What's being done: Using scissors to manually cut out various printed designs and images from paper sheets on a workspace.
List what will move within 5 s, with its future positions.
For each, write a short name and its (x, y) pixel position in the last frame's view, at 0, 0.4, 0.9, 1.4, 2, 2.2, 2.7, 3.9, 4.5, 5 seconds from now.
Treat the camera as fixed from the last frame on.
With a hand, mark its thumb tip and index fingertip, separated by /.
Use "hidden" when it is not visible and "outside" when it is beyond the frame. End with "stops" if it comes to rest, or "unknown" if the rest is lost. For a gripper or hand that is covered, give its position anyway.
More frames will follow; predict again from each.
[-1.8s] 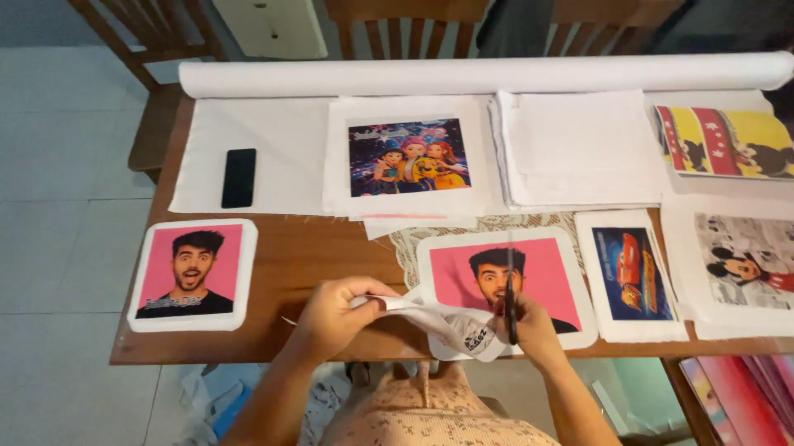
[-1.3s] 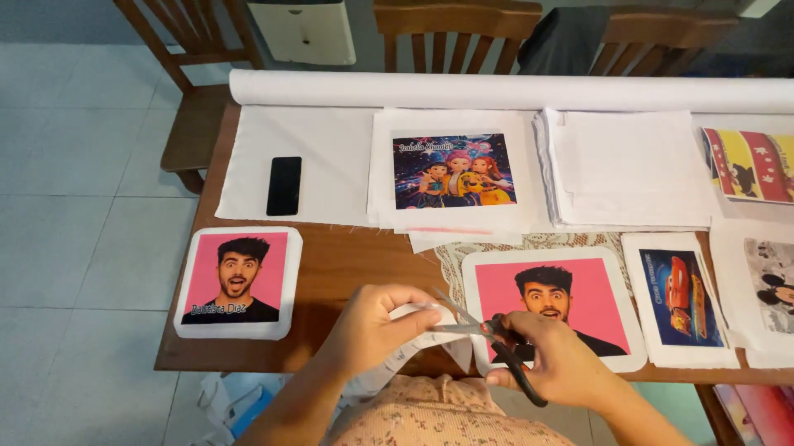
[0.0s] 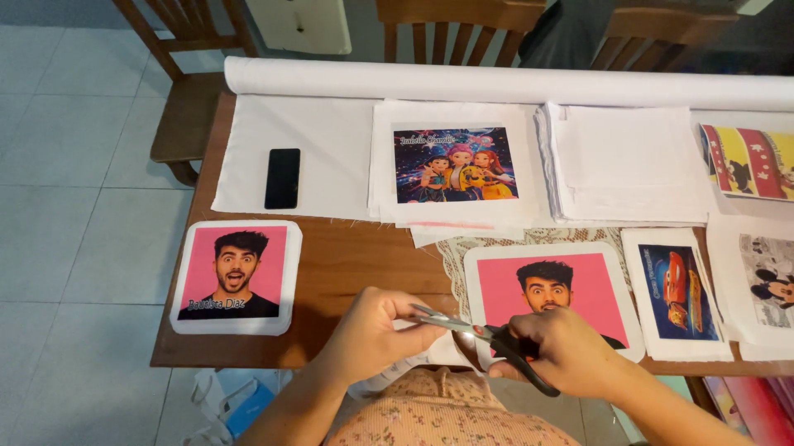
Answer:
black-handled scissors: (488, 333) (492, 334) (495, 340) (498, 344) (484, 319) (483, 317) (570, 284) (472, 316) (490, 326) (487, 329)
Mickey Mouse print with name caption: (419, 353) (420, 354) (428, 363) (434, 372) (437, 368) (425, 360) (447, 308) (420, 352) (422, 361) (426, 365)
left hand: (441, 329)/(447, 332) (440, 332)/(439, 332) (451, 341)/(446, 346) (455, 353)/(448, 355) (461, 350)/(454, 352) (440, 362)/(442, 332) (380, 287)/(386, 276) (427, 324)/(446, 317) (438, 333)/(435, 342) (449, 338)/(455, 335)
right hand: (492, 375)/(530, 358) (501, 371)/(529, 357) (508, 383)/(523, 361) (512, 382)/(547, 362) (484, 374)/(494, 357) (470, 354)/(500, 350) (537, 314)/(532, 287) (478, 368)/(511, 340) (505, 369)/(525, 353) (503, 380)/(536, 352)

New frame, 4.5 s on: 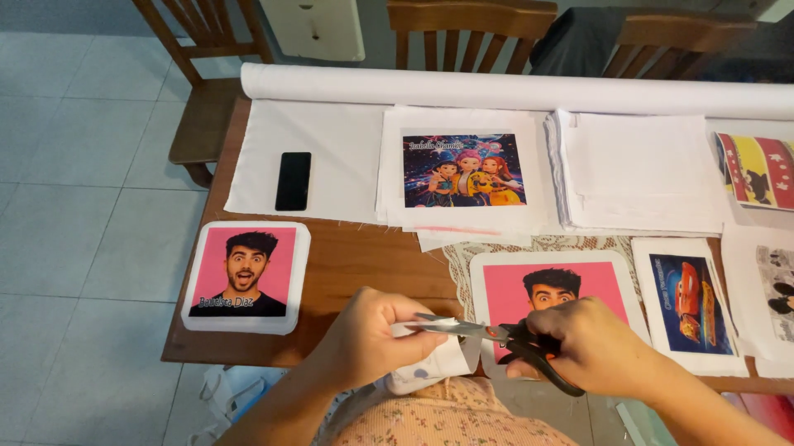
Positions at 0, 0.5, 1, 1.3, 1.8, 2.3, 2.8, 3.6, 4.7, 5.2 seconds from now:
black-handled scissors: (494, 332) (491, 335) (491, 338) (493, 338) (485, 318) (611, 268) (556, 296) (471, 324) (488, 330) (487, 338)
Mickey Mouse print with name caption: (424, 364) (428, 369) (430, 371) (430, 373) (430, 374) (468, 329) (440, 299) (408, 371) (414, 369) (418, 374)
left hand: (441, 338)/(437, 346) (452, 343)/(457, 340) (451, 350)/(449, 350) (450, 349)/(434, 356) (463, 349)/(459, 351) (381, 348)/(351, 345) (371, 265)/(377, 265) (457, 353)/(457, 350) (439, 340)/(444, 336) (446, 356)/(437, 351)
right hand: (508, 376)/(529, 361) (505, 387)/(540, 360) (504, 387)/(544, 358) (509, 381)/(551, 354) (480, 368)/(505, 356) (574, 311)/(589, 312) (546, 324)/(553, 327) (471, 374)/(508, 342) (498, 381)/(544, 351) (501, 386)/(540, 355)

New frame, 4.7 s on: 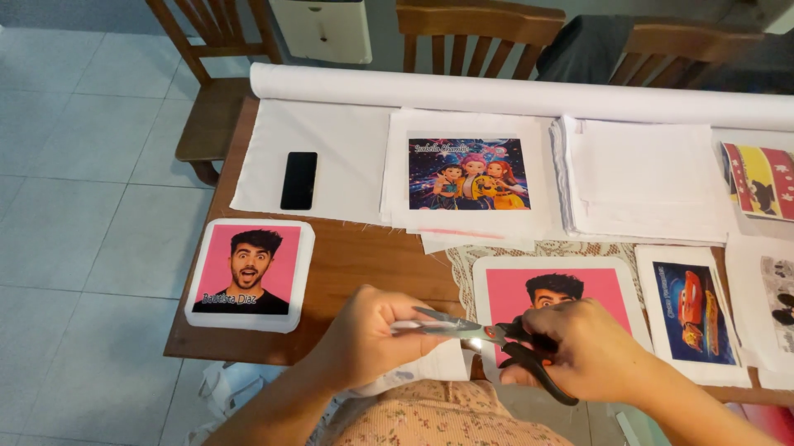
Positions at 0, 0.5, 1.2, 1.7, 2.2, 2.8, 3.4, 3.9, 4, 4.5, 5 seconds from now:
black-handled scissors: (493, 332) (492, 340) (492, 342) (497, 310) (596, 262) (510, 321) (480, 324) (489, 331) (492, 333) (491, 336) (486, 336)
Mickey Mouse print with name caption: (419, 368) (422, 373) (422, 378) (426, 377) (465, 329) (395, 337) (421, 360) (417, 366) (418, 368) (419, 374) (418, 379)
left hand: (444, 339)/(450, 336) (451, 356)/(442, 351) (458, 359)/(436, 361) (466, 359)/(452, 355) (388, 336)/(359, 337) (433, 315)/(439, 313) (437, 330)/(446, 322) (443, 336)/(459, 325) (443, 336)/(454, 338) (451, 343)/(410, 358) (447, 349)/(424, 364)
right hand: (502, 383)/(548, 355) (505, 387)/(544, 358) (504, 383)/(543, 358) (491, 356)/(530, 347) (552, 307)/(565, 316) (506, 377)/(538, 347) (477, 380)/(512, 347) (496, 377)/(540, 355) (502, 375)/(541, 356) (503, 378)/(546, 356) (501, 364)/(527, 347)

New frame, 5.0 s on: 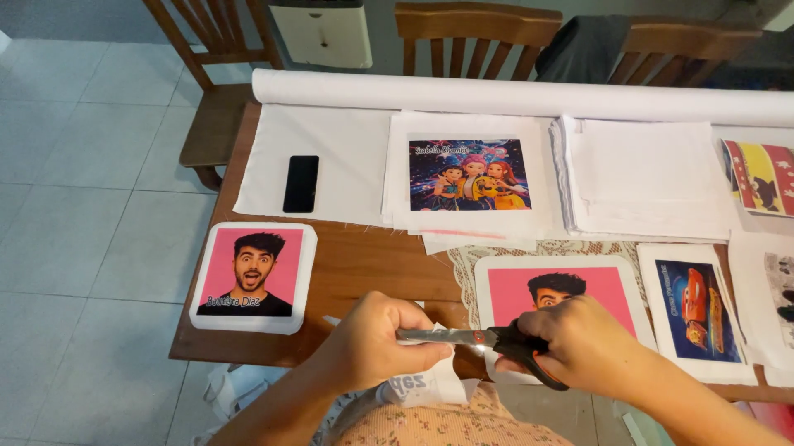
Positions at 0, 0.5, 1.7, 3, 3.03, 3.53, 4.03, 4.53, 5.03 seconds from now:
black-handled scissors: (486, 337) (467, 337) (759, 305) (508, 372) (514, 372) (536, 381) (553, 372) (525, 383) (484, 402)
Mickey Mouse print with name caption: (418, 380) (357, 371) (572, 296) (563, 314) stops
left hand: (446, 350)/(423, 364) (351, 383)/(351, 391) (553, 205)/(553, 214) (470, 255)/(475, 244) (464, 259)/(467, 245) (434, 383)/(449, 355) unknown
right hand: (501, 364)/(527, 347) (485, 359)/(508, 348) (709, 306)/(725, 294) (528, 397)/(527, 379) (529, 394)/(530, 380) (540, 397)/(544, 394) (547, 389)/(553, 384) (514, 397)/(524, 390) (470, 412)/(481, 412)

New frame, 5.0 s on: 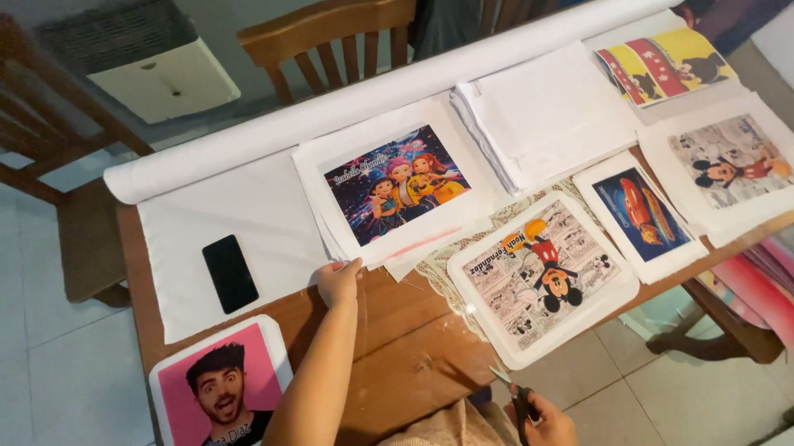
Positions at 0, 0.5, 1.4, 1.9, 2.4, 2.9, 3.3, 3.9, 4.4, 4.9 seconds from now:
black-handled scissors: (515, 390) (520, 425) outside outside (393, 426) (392, 424) (390, 420) (382, 416) (375, 412) (362, 408)
print of three cartoon girls: (397, 185) (396, 183) (369, 292) (370, 290) stops
left hand: (357, 261)/(344, 267) (355, 250)/(354, 254) (360, 391)/(363, 390) (365, 396)/(367, 393) (368, 395)/(364, 392) (369, 395)/(366, 393) (370, 398)/(369, 399) (372, 402)/(374, 406) stops
right hand: (508, 407)/(517, 401) (514, 443)/(526, 437) outside outside outside outside outside/(406, 445) outside outside (358, 444)/(384, 445)

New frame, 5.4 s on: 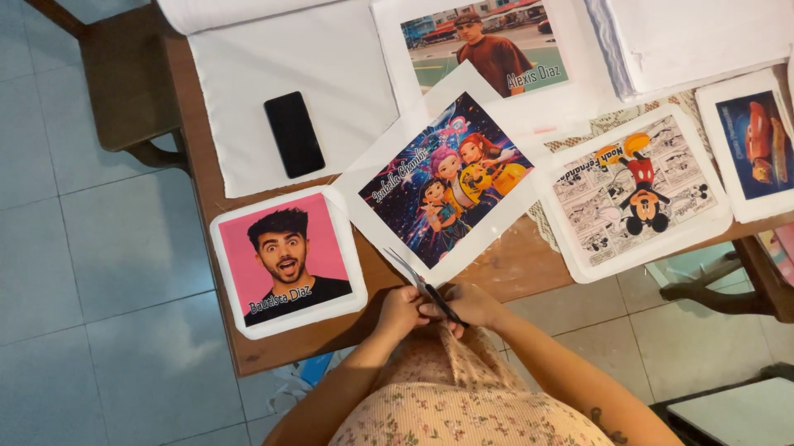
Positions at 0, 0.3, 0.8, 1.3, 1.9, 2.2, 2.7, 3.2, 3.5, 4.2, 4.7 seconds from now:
black-handled scissors: (423, 285) (421, 283) (412, 272) (402, 264) (387, 249) (382, 241) (371, 233) (357, 223) (351, 216) (343, 210) (354, 199)
print of three cartoon girls: (445, 180) (444, 179) (445, 178) (441, 177) (443, 174) (442, 172) (439, 172) (436, 172) (434, 175) (428, 175) (425, 178)
thin white offcut strip: hidden hidden hidden hidden hidden hidden hidden hidden hidden (383, 260) (392, 274)
left hand: (425, 295)/(429, 297) (425, 298)/(424, 294) (428, 304)/(423, 292) (427, 300)/(434, 306) (431, 297)/(429, 305) (433, 297)/(437, 303) (432, 298)/(437, 304) (435, 297)/(436, 307) (434, 296)/(436, 309) (434, 298)/(435, 308) (412, 322)/(406, 330)
right hand: (425, 317)/(441, 320) (427, 313)/(436, 316) (428, 300)/(428, 311) (412, 288)/(418, 296) (381, 272)/(415, 284) (377, 265)/(407, 280) (365, 256)/(393, 272) (355, 248)/(385, 262) (346, 242)/(375, 256) (335, 233)/(368, 245) (342, 215)/(364, 227)

